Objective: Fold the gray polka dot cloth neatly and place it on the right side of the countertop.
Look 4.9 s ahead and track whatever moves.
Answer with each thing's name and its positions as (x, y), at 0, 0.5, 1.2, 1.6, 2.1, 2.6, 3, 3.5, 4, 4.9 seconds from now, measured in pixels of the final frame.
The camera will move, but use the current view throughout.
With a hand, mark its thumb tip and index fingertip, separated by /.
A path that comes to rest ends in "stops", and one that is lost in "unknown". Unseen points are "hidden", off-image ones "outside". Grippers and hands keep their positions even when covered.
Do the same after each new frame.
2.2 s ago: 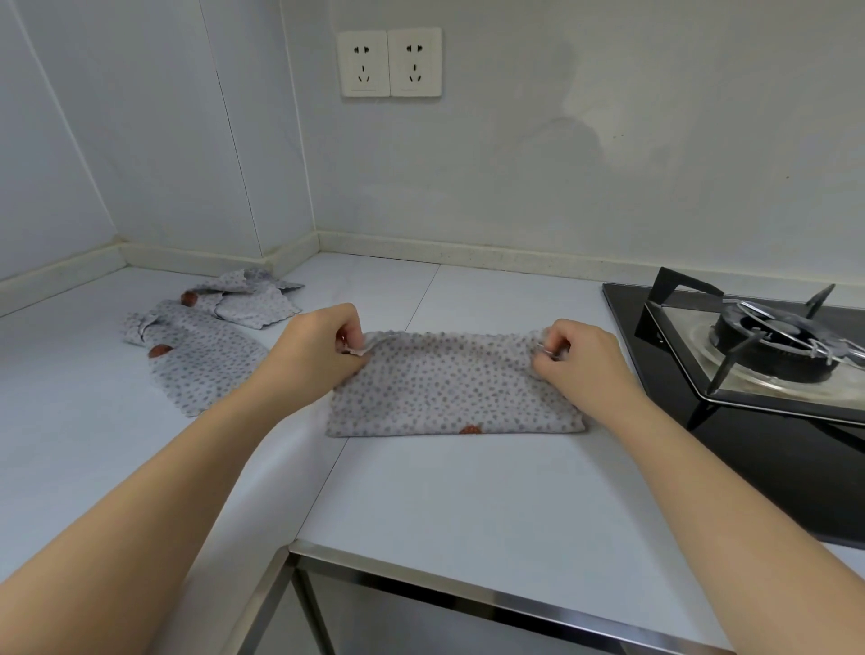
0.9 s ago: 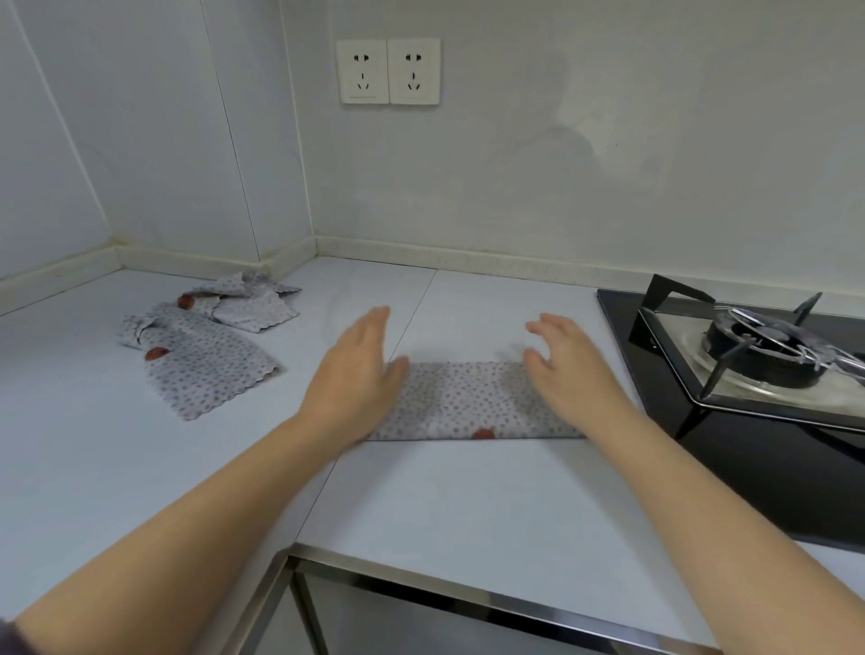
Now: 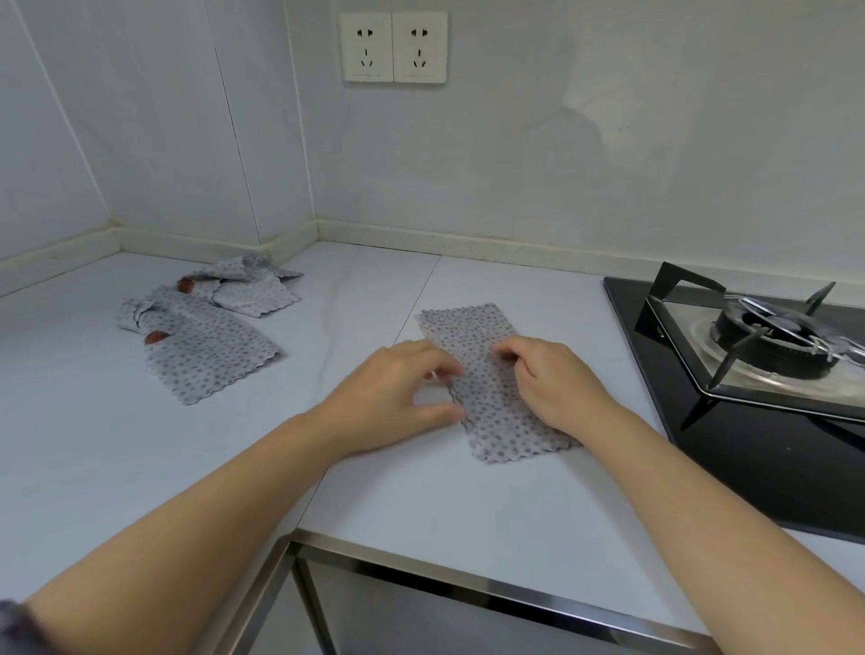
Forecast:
gray polka dot cloth: (489, 381) (465, 358) (470, 353) (458, 387) (458, 381) (477, 374) (464, 361) (475, 344) (486, 369) (503, 423)
left hand: (469, 409)/(464, 376) (409, 355)/(420, 359) (443, 342)/(418, 367) (416, 347)/(409, 360) (410, 342)/(408, 324) (482, 389)/(467, 372) (470, 403)/(464, 385) (428, 338)/(445, 320) (434, 315)/(457, 331) (457, 424)/(440, 434)
right hand: (521, 356)/(491, 344) (523, 387)/(483, 351) (505, 324)/(524, 362) (502, 354)/(506, 376) (506, 337)/(513, 359) (518, 339)/(510, 351) (527, 371)/(481, 344) (493, 348)/(501, 342) (517, 303)/(505, 318) (494, 326)/(503, 350)

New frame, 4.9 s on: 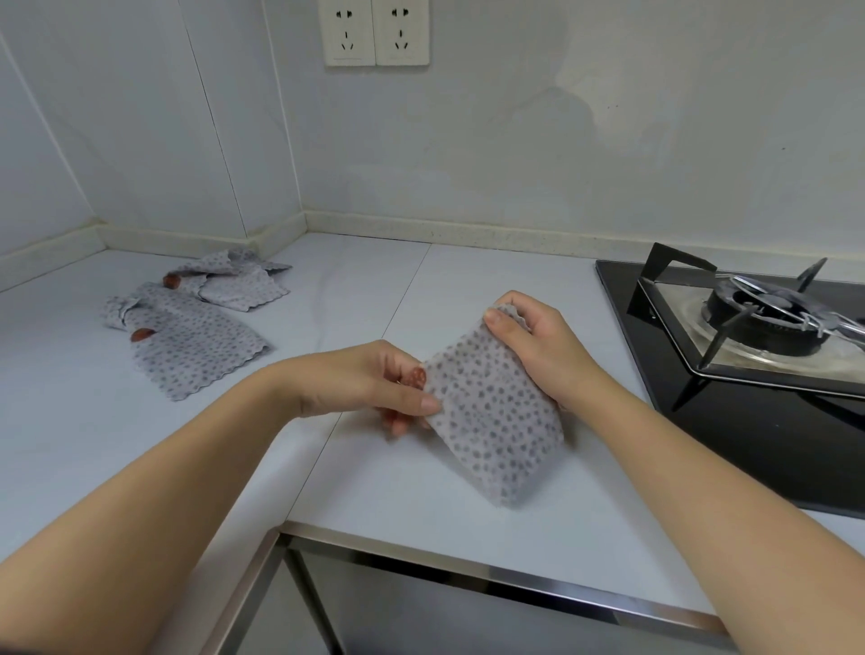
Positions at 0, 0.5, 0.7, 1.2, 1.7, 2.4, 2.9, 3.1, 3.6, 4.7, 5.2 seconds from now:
gray polka dot cloth: (492, 409) (470, 384) (463, 367) (466, 351) (474, 345) outside outside outside outside outside outside
left hand: (445, 411)/(426, 422) (427, 386)/(425, 365) (435, 352)/(424, 329) (419, 325)/(401, 358) (457, 259)/(450, 299) outside outside outside outside outside outside
right hand: (481, 312)/(491, 336) (479, 316)/(476, 329) (488, 302)/(487, 316) (513, 291)/(515, 318) (520, 276)/(512, 290) outside outside outside outside outside outside

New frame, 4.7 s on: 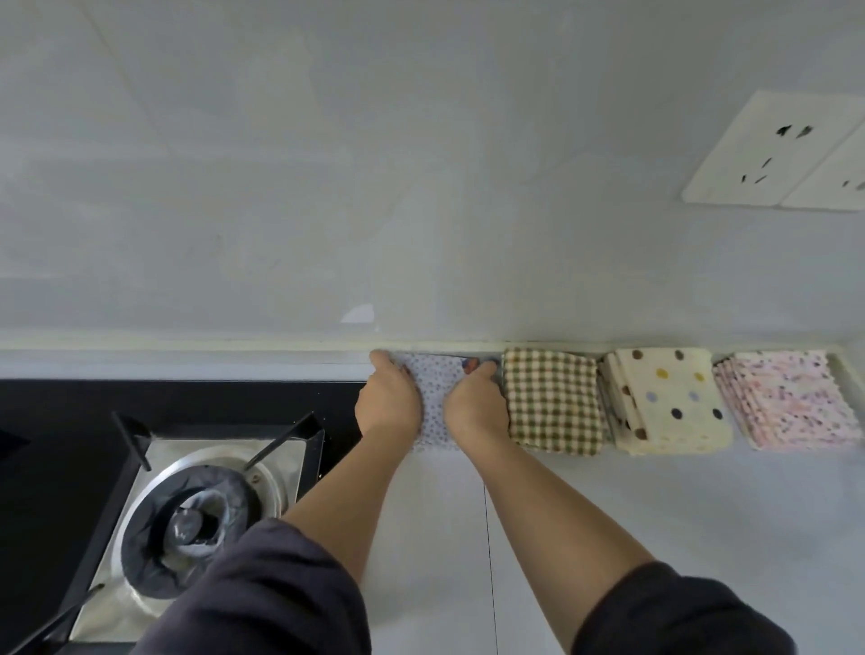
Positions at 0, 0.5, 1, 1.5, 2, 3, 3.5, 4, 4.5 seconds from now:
left hand: (394, 364)/(388, 371) (419, 410)/(406, 370) (307, 513)/(304, 449) outside outside outside outside outside outside
right hand: (465, 389)/(492, 365) (442, 406)/(457, 365) (366, 509)/(379, 452) outside outside outside outside outside outside

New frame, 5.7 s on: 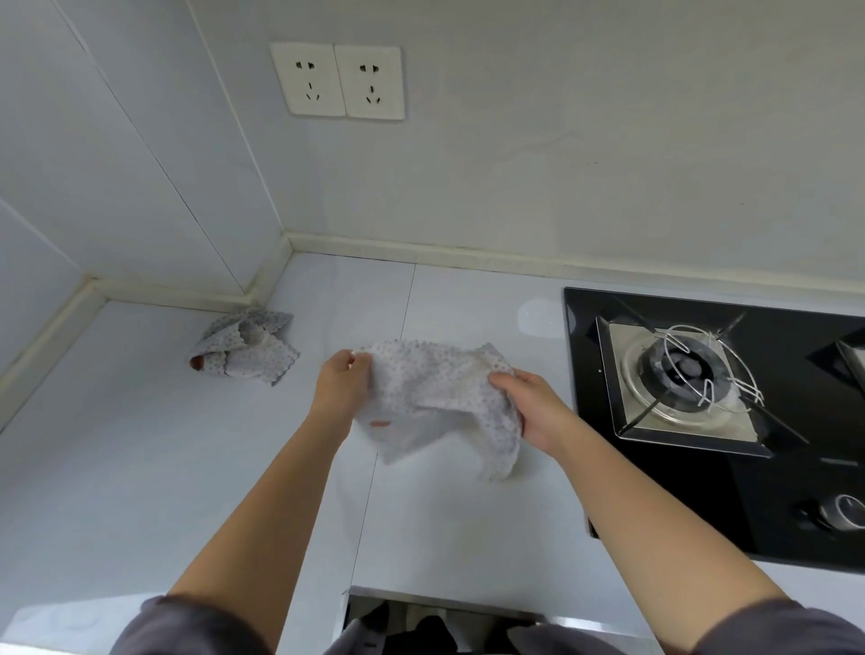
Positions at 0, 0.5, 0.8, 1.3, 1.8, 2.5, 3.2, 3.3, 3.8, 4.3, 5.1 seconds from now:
gray polka dot cloth: (435, 398) (450, 463) (453, 449) (451, 416) (453, 399) (453, 441) (449, 435) (452, 434) (450, 437) (463, 439) (454, 424)
left hand: (363, 360)/(365, 372) (384, 369)/(370, 355) (424, 433)/(416, 409) (423, 485)/(417, 485) (389, 449)/(396, 444) (372, 415)/(369, 433) (376, 403)/(365, 398) (387, 409)/(372, 385) (439, 434)/(419, 403) (438, 415)/(438, 414) (435, 385)/(426, 391)
right hand: (488, 378)/(476, 376) (524, 392)/(529, 369) (495, 436)/(484, 417) (483, 462)/(488, 439) (521, 442)/(511, 431) (520, 412)/(529, 428) (518, 407)/(520, 406) (510, 411)/(516, 384) (465, 435)/(469, 400) (522, 425)/(515, 398) (487, 413)/(488, 403)

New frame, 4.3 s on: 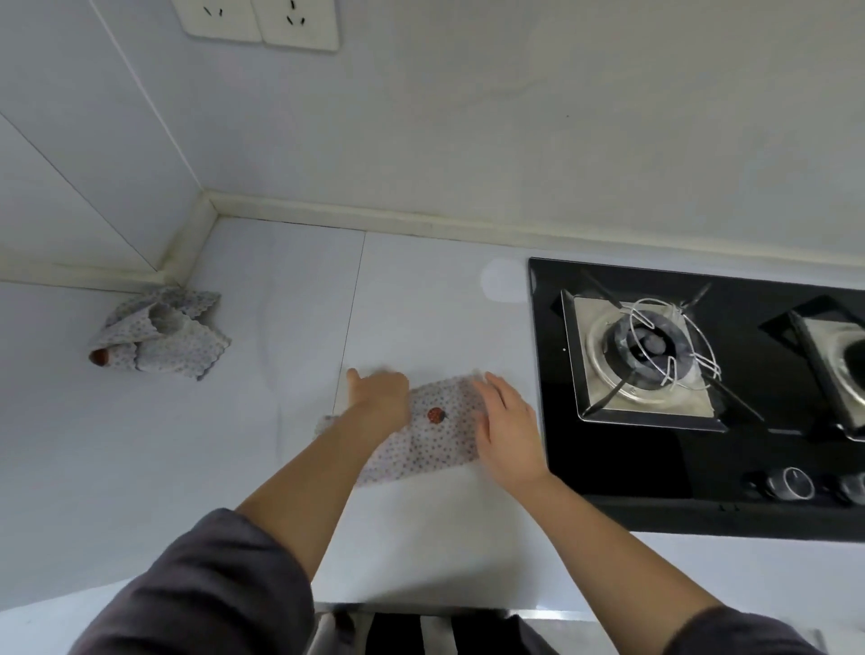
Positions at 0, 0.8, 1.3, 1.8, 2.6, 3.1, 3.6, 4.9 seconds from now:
gray polka dot cloth: (422, 429) (410, 421) (415, 412) (427, 420) (438, 428) (436, 428) (433, 429) (436, 423)
left hand: (394, 404)/(394, 403) (388, 378)/(378, 385) (380, 402)/(381, 395) (410, 401)/(409, 393) (421, 422)/(417, 420) (417, 427)/(404, 419) (404, 421)/(409, 418) (424, 372)/(425, 378)
right hand: (484, 414)/(477, 383) (446, 406)/(448, 394) (453, 405)/(454, 393) (454, 416)/(456, 404) (455, 415)/(450, 389) (471, 409)/(472, 406) (462, 416)/(464, 412) (467, 362)/(461, 386)

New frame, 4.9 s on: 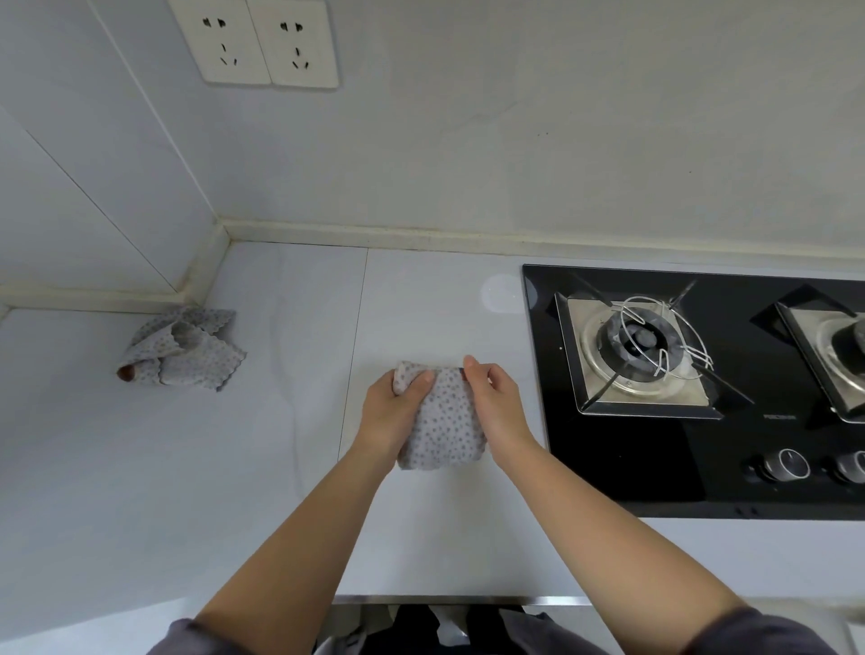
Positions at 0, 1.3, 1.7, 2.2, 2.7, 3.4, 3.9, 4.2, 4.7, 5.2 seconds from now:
gray polka dot cloth: (441, 416) (461, 402) (578, 405) outside outside outside outside outside outside outside
left hand: (427, 369)/(428, 375) (431, 354)/(454, 363) (537, 343)/(542, 373) outside outside outside outside outside outside outside
right hand: (467, 359)/(462, 382) (490, 352)/(476, 365) (628, 359)/(623, 386) outside outside outside outside outside outside outside

